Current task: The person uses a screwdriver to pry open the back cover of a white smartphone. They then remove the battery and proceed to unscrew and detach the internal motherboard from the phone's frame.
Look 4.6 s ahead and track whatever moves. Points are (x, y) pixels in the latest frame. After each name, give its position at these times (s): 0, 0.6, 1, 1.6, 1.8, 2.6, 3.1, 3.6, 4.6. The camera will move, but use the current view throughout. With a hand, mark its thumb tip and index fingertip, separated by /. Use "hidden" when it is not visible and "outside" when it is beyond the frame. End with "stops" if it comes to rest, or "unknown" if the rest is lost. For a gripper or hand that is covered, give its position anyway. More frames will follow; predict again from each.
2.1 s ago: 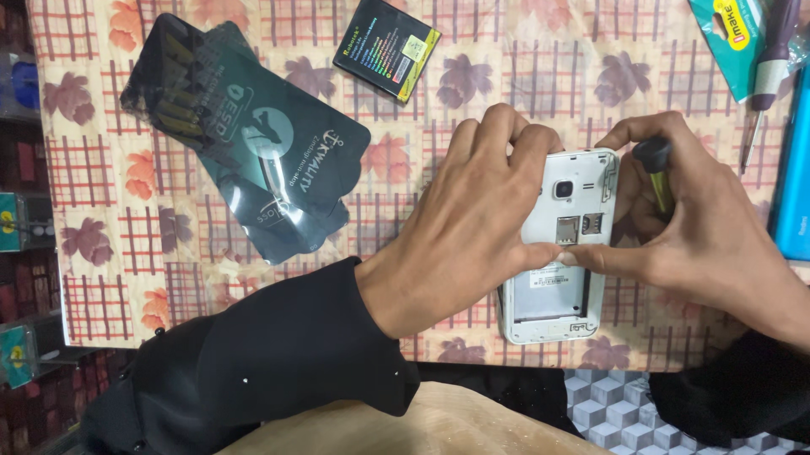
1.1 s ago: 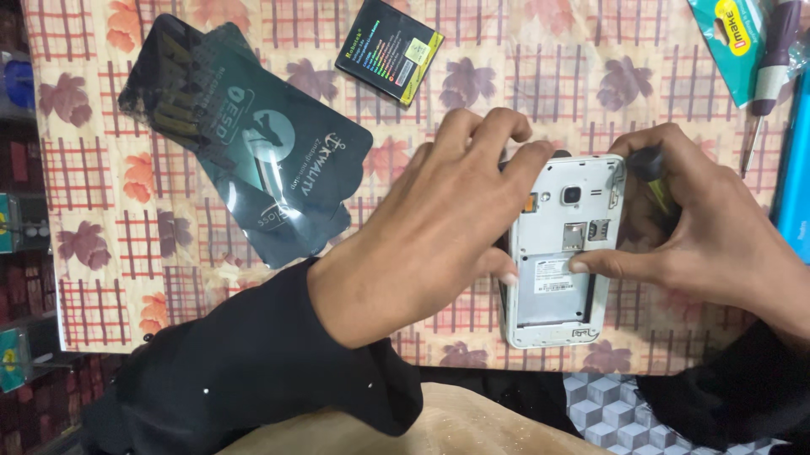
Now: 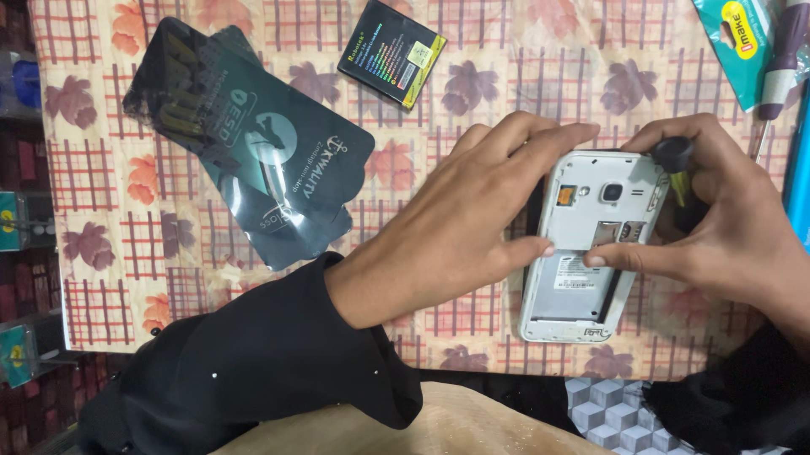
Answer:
white phone housing frame: (590, 245) (599, 246) (572, 289) (584, 249) (585, 244) (571, 251) (568, 252) (575, 242) (572, 245)
green and black screwdriver: (677, 174) (702, 202) (655, 282) (669, 198) (682, 195) (672, 198) (650, 195) (642, 182) (648, 168)
black phone chassis with silver plate: (573, 278) (574, 281) (549, 326) (567, 284) (565, 279) (558, 291) (557, 290) (564, 281) (560, 282)
left hand: (550, 247)/(591, 119) (561, 208)/(570, 143) (532, 239)/(555, 187) (544, 216)/(574, 160) (552, 222)/(569, 151) (556, 261)/(538, 174) (555, 264)/(530, 184) (561, 257)/(527, 179) (558, 257)/(533, 151)
right hand: (601, 254)/(637, 154) (597, 265)/(666, 148) (583, 341)/(647, 209) (601, 260)/(634, 138) (593, 262)/(625, 148) (583, 263)/(624, 163) (595, 260)/(630, 158) (600, 251)/(638, 142) (580, 257)/(628, 147)

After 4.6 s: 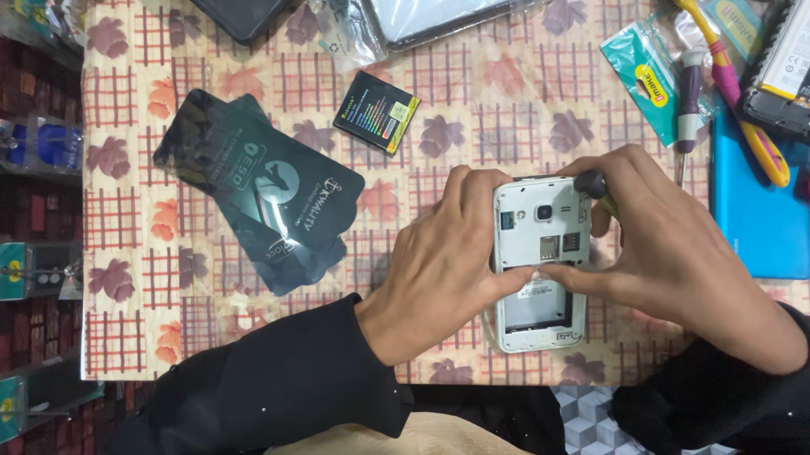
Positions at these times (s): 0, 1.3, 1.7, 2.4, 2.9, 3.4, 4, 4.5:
white phone housing frame: (542, 263) (557, 257) (551, 261) (558, 265) (553, 268) (561, 260) (557, 255) (551, 250)
green and black screwdriver: (600, 195) (622, 190) (611, 195) (617, 189) (615, 193) (625, 198) (656, 186) (657, 172)
black phone chassis with silver plate: (534, 296) (546, 290) (543, 291) (546, 295) (542, 295) (550, 295) (544, 286) (547, 277)
left hand: (529, 272)/(500, 183) (537, 275)/(515, 163) (536, 271)/(506, 168) (538, 275)/(505, 166) (531, 274)/(505, 171) (547, 277)/(520, 170) (545, 274)/(518, 162) (536, 255)/(503, 145)
right hand: (552, 274)/(582, 178) (564, 261)/(582, 165) (568, 271)/(577, 172) (579, 273)/(614, 175) (574, 267)/(589, 174) (579, 274)/(583, 183) (599, 230)/(586, 183) (612, 182)/(593, 163)

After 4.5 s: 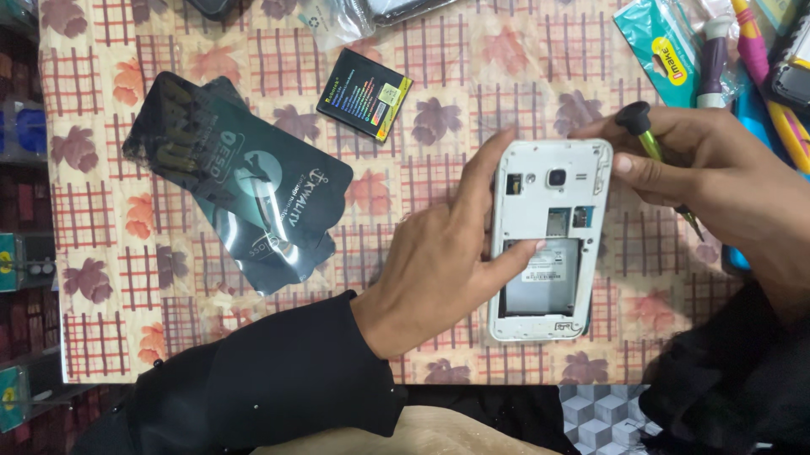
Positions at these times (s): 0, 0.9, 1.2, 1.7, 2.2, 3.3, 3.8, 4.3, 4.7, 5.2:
white phone housing frame: (548, 240) (442, 156) (446, 158) (446, 162) (478, 200) (467, 228) (470, 193) (429, 135) (430, 125) (446, 124)
green and black screwdriver: (658, 158) (654, 130) (655, 134) (655, 135) (655, 139) (644, 145) (649, 132) (653, 148) (667, 356) (531, 269)
blue motherboard: hidden (560, 192) (560, 192) (560, 192) (560, 192) (560, 192) (560, 192) (554, 196) (533, 213) (533, 213)
black phone chassis with silver plate: (544, 268) (554, 243) (554, 243) (554, 243) (554, 243) (554, 243) (554, 243) (551, 244) (538, 284) (538, 284)
left hand: (533, 245)/(498, 130) (419, 190)/(407, 174) (429, 196)/(411, 180) (427, 199)/(418, 168) (430, 235)/(427, 200) (437, 258)/(411, 215) (417, 224)/(408, 203) (386, 182)/(381, 154) (388, 174)/(384, 146) (397, 174)/(406, 119)
right hand: (612, 168)/(591, 150) (604, 169)/(596, 111) (603, 171)/(595, 113) (604, 172)/(596, 114) (601, 174)/(595, 117) (598, 180)/(591, 127) (601, 166)/(593, 114) (610, 162)/(623, 120) (550, 349)/(546, 300) (503, 303)/(493, 248)

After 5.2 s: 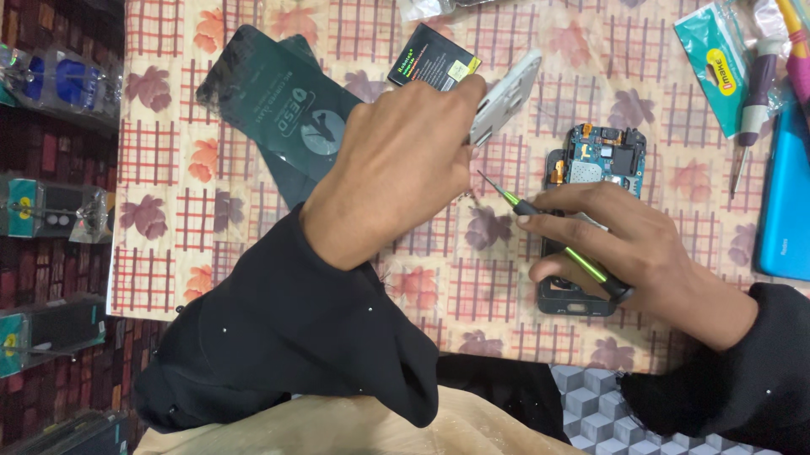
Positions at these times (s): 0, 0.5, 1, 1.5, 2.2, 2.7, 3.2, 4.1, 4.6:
white phone housing frame: (504, 99) (523, 114) (555, 153) (553, 168) (546, 162) (541, 154) (508, 70) (411, 65) (411, 65)
green and black screwdriver: (566, 246) (566, 246) (605, 214) (617, 225) (597, 243) (602, 244) (667, 176) (646, 149) (654, 141)
blue motherboard: (605, 159) (605, 159) (605, 159) (605, 159) (605, 159) (605, 159) (605, 159) (589, 188) (588, 192)
black phone chassis with silver plate: (600, 212) (600, 212) (600, 212) (600, 212) (600, 212) (600, 212) (600, 212) (579, 235) (579, 233)
left hand: (450, 142)/(465, 91) (468, 153)/(483, 102) (481, 204)/(500, 148) (487, 200)/(507, 166) (487, 190)/(507, 169) (480, 182)/(500, 159) (487, 113)/(483, 94) (513, 162)/(510, 115) (512, 187)/(533, 171)
right hand: (534, 278)/(532, 224) (534, 278)/(529, 222) (578, 228)/(558, 195) (580, 240)/(560, 206) (557, 269)/(550, 216) (567, 269)/(559, 219) (620, 225)/(625, 159) (623, 182)/(634, 138) (613, 181)/(635, 127)

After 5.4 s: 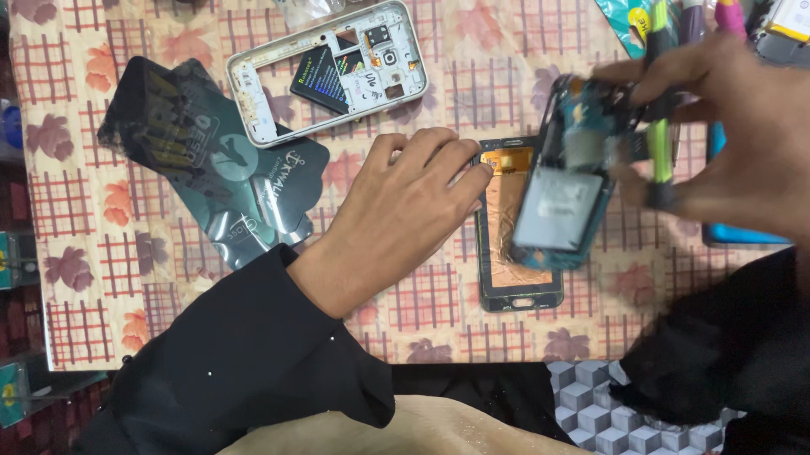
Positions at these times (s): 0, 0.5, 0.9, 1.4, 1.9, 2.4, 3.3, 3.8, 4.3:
green and black screwdriver: (658, 111) (624, 96) (686, 71) (667, 85) (622, 99) (611, 101) (602, 114) stops
blue motherboard: (587, 129) (573, 118) (613, 68) (600, 88) (557, 115) (543, 130) (548, 133) stops
black phone chassis with silver plate: (566, 183) (544, 178) (552, 170) (544, 183) (536, 185) stops
left hand: (454, 193)/(474, 166) (486, 225)/(485, 184) (500, 258)/(498, 202) (487, 238)/(489, 229) (486, 241)/(487, 229) (487, 238)/(485, 229) (489, 238)/(488, 229) (490, 240)/(486, 238) (491, 241)/(486, 239)
right hand: (614, 171)/(646, 83) (599, 159)/(617, 77) (614, 122)/(669, 28) (604, 132)/(661, 43) (568, 157)/(614, 81) (579, 138)/(589, 86) (585, 158)/(593, 98) (587, 165)/(591, 104) (583, 163)/(588, 104)

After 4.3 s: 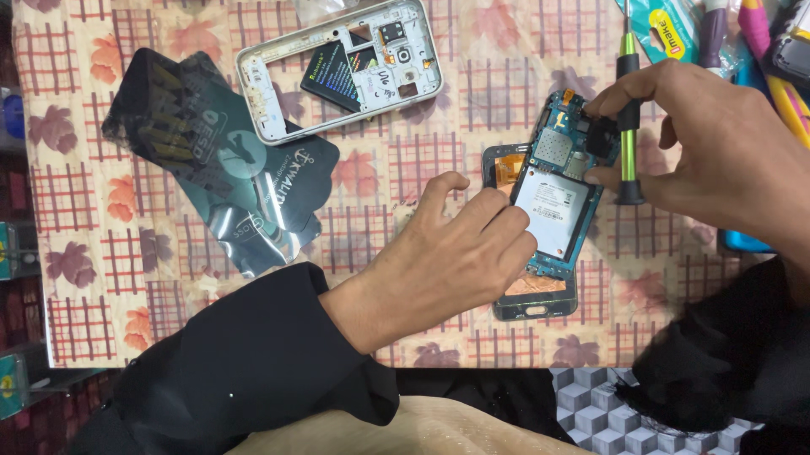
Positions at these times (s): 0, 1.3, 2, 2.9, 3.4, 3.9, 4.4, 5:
green and black screwdriver: (628, 116) (617, 123) (621, 117) outside (785, 79) (679, 126) (594, 150) (594, 154)
blue motherboard: (572, 140) (554, 159) (550, 166) (556, 177) stops
black phone chassis with silver plate: (556, 192) (548, 208) (542, 214) (548, 231) stops
left hand: (506, 248)/(501, 247) (518, 272)/(506, 274) (510, 293)/(497, 292) (566, 393)/(558, 375) (570, 409)/(559, 391) (602, 408)/(577, 382) (524, 307)/(508, 300) (526, 309)/(511, 307)
right hand: (603, 168)/(611, 107) (625, 150)/(608, 108) (620, 148)/(617, 96) outside/(778, 42) (743, 85)/(741, 56) (642, 140)/(640, 110) (558, 221)/(579, 152) (560, 210)/(582, 155)

